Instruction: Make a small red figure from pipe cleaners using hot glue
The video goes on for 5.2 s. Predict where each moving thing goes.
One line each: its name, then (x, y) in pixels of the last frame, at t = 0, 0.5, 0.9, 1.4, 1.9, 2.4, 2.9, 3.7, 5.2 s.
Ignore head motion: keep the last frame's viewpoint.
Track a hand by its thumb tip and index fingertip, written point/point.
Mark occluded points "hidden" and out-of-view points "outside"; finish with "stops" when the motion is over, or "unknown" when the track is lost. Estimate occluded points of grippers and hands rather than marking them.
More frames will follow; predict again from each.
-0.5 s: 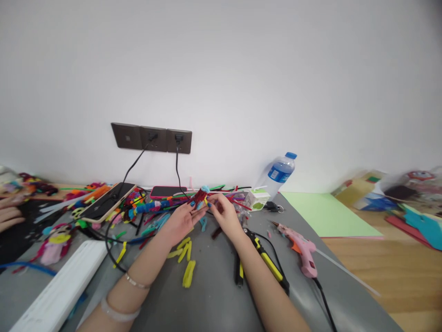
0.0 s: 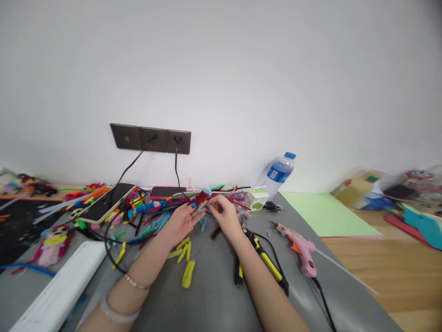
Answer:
left hand: (197, 205)/(201, 202) (202, 207)/(204, 201) (195, 202)/(191, 200) stops
right hand: (210, 206)/(208, 205) (210, 204)/(213, 206) (216, 198)/(216, 196) (218, 197)/(217, 198) (214, 199)/(214, 200) (213, 201)/(215, 203) (214, 199)/(215, 203) (213, 200)/(214, 204) (211, 204)/(215, 206)

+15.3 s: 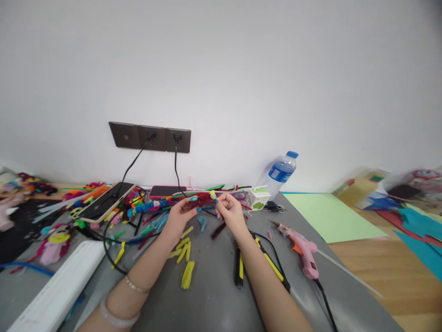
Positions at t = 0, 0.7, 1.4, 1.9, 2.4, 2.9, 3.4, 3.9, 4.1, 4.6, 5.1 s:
left hand: (201, 208)/(198, 199) (202, 208)/(199, 199) (198, 204)/(194, 199) (200, 206)/(194, 200) (201, 206)/(197, 198) (198, 206)/(195, 198) (189, 204)/(190, 202) (194, 208)/(194, 207) (194, 208)/(195, 207) (195, 209)/(194, 208) (190, 199)/(188, 198)
right hand: (214, 201)/(219, 204) (214, 200)/(219, 204) (216, 198)/(217, 201) (214, 200)/(216, 201) (214, 200)/(216, 202) (214, 200)/(217, 200) (218, 196)/(212, 193) (220, 200)/(212, 195) (219, 201)/(212, 195) (220, 199)/(212, 196) (214, 199)/(211, 200)

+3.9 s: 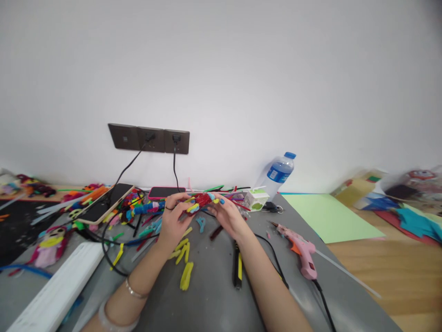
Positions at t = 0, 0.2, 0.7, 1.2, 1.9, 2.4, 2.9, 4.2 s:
left hand: (192, 209)/(193, 208) (193, 209)/(193, 208) (193, 210)/(193, 209) (188, 200)/(187, 199) (197, 206)/(190, 205) (200, 209)/(191, 208) (197, 205)/(191, 205) (190, 204)/(187, 197)
right hand: (218, 201)/(211, 196) (218, 202)/(211, 196) (219, 200)/(211, 197) (213, 200)/(210, 201) (212, 201)/(215, 204) (212, 203)/(218, 206) (214, 202)/(216, 200) (226, 197)/(225, 186)

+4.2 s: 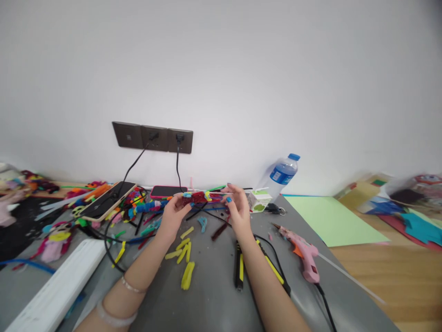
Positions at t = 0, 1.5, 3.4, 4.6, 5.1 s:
red pipe cleaner figure: (198, 197) (205, 248) (201, 245) stops
smartphone in pale case: (108, 201) (108, 201) hidden (163, 198) (166, 198)
left hand: (192, 204)/(189, 196) (203, 234)/(205, 231) unknown
right hand: (228, 197)/(228, 187) (245, 191)/(241, 192) (244, 191)/(238, 193) (235, 193)/(233, 193) (220, 200)/(214, 197)

